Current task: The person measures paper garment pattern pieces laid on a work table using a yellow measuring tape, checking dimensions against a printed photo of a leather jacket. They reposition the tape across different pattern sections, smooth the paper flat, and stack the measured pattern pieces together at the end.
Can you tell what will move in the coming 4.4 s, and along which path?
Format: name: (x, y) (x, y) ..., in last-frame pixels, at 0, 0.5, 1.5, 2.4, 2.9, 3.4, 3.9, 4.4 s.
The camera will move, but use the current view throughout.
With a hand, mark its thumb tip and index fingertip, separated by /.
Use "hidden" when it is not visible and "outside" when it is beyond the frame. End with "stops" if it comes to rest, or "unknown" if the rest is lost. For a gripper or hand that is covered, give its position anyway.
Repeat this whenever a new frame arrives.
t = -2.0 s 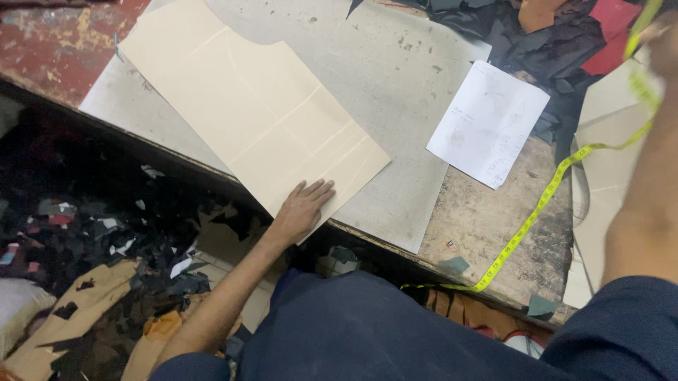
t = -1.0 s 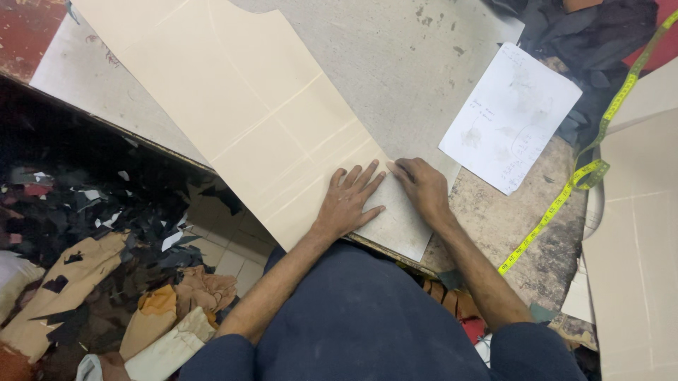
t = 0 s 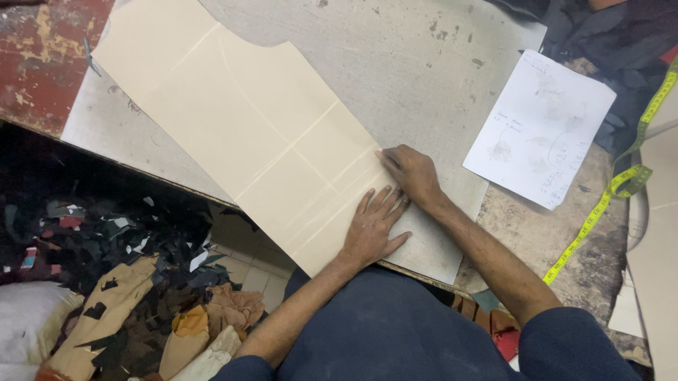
beige paper pattern piece: (260, 132) (260, 132) (260, 132) (276, 138) (297, 72) stops
peach tailor's chalk: (379, 155) (345, 114) (278, 39) (438, 210) (444, 218) (435, 213) (451, 210) (453, 214)
printed jacket photo sheet: (540, 129) (540, 129) (540, 129) (540, 129) (540, 129) (540, 129) (540, 129) (524, 125)
left hand: (410, 234)/(405, 199) (411, 238)/(407, 201) (416, 244)/(410, 206) (308, 237)/(295, 224) (444, 219)/(437, 191) unknown
right hand: (382, 160)/(385, 154) (350, 123)/(355, 118) (284, 45)/(289, 42) (436, 202)/(439, 199) (426, 203)/(437, 194) (429, 204)/(434, 199) (454, 214)/(468, 204) (525, 182)/(556, 188)

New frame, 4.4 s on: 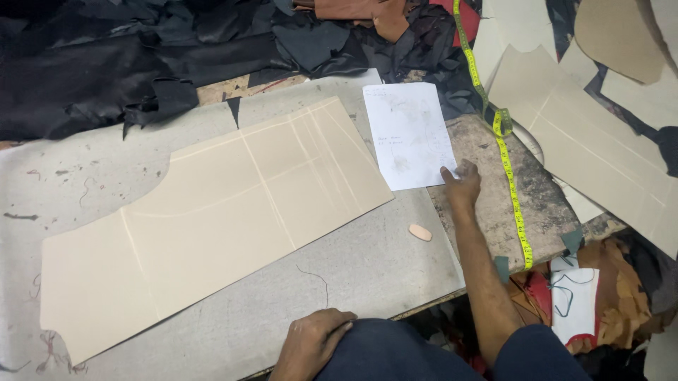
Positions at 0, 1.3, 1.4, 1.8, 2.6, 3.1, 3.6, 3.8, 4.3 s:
printed jacket photo sheet: (410, 135) (451, 156) (444, 158) stops
left hand: (348, 328)/(352, 319) (361, 325)/(369, 321) (358, 323)/(368, 319) (364, 327)/(373, 324) (358, 320)/(367, 316) (357, 323)/(365, 319) (356, 326)/(365, 320) (357, 326)/(367, 320) (304, 281)/(304, 264)
right hand: (442, 168)/(464, 158) (447, 222)/(448, 202) (435, 234)/(436, 215) (416, 245)/(422, 226) (416, 242)/(422, 224) (416, 243)/(422, 224) (415, 243)/(421, 225) (415, 241)/(421, 224) (419, 237)/(428, 218)

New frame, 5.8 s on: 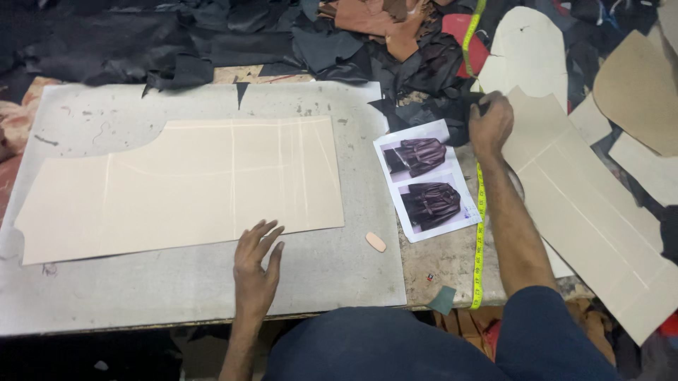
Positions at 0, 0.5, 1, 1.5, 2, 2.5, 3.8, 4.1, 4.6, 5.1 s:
yellow measuring tape: (480, 185) (486, 148) (385, 290) (252, 224) (202, 228) (204, 229) (212, 233) (226, 234) stops
left hand: (284, 245)/(285, 228) (346, 239)/(344, 213) (317, 337)/(323, 351) (107, 257)/(114, 261) (65, 247)/(52, 254) (67, 254)/(52, 254) (82, 253)/(49, 257) (68, 253)/(34, 259) (63, 253)/(29, 259) (66, 256)/(35, 261)
right hand: (466, 108)/(480, 98) (460, 117)/(466, 104) (450, 259)/(432, 259) (348, 195)/(354, 201) (307, 202)/(319, 207) (317, 204)/(325, 209) (344, 208)/(350, 211) (362, 215)/(369, 217) (356, 220)/(364, 218) (358, 222)/(364, 221)

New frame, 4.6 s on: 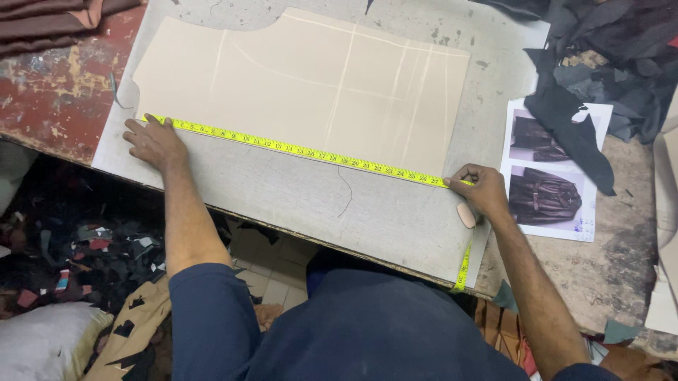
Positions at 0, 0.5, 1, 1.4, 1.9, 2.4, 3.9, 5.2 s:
yellow measuring tape: (323, 157) (320, 157) (321, 161) (314, 164) (313, 162) (333, 164) (431, 184) (444, 191)
left hand: (167, 117)/(140, 113) (168, 121)/(144, 117) (167, 126)/(147, 121) (159, 128)/(141, 124) (213, 121)/(189, 106) (418, 207)/(426, 187) (423, 192)/(419, 182) (415, 203)/(416, 187)
right hand: (446, 183)/(455, 184) (447, 187)/(454, 188) (447, 190)/(456, 190) (444, 193)/(455, 196) (442, 192)/(452, 196) (442, 192)/(454, 196) (645, 233)/(664, 233) (491, 246)/(514, 218)

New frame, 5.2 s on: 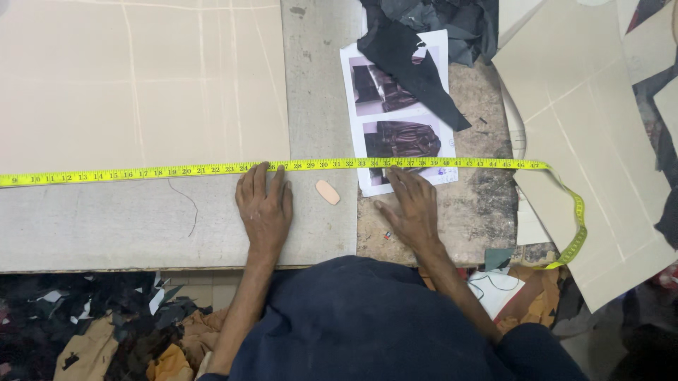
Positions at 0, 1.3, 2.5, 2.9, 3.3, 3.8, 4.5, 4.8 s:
left hand: (285, 186)/(279, 169) (293, 200)/(287, 175) (297, 199)/(287, 174) (306, 204)/(294, 173) (303, 190)/(294, 169) (303, 171)/(294, 166) (290, 170)/(303, 166) (285, 165)/(300, 162)

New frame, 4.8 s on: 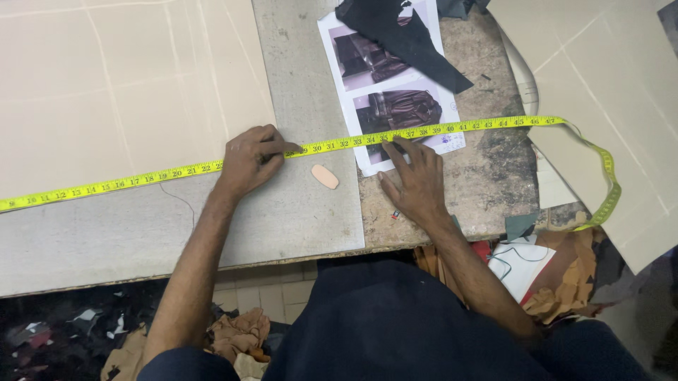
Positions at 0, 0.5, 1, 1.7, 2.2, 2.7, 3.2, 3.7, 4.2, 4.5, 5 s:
yellow measuring tape: (316, 148) (312, 144) (323, 146) (332, 153) (330, 154) (329, 154) (330, 156) (333, 159) (328, 158) (325, 157) (334, 155)
left hand: (280, 155)/(295, 149) (274, 146)/(292, 142) (282, 152)/(300, 147) (295, 158)/(309, 154) (291, 152)/(306, 133) (291, 150)/(311, 131) (292, 156)/(311, 142) (297, 163)/(311, 159) (291, 155)/(308, 145) (287, 144)/(304, 108) (297, 163)/(318, 152)
right hand: (380, 177)/(387, 144) (377, 173)/(385, 141) (410, 157)/(419, 133) (434, 164)/(428, 138) stops

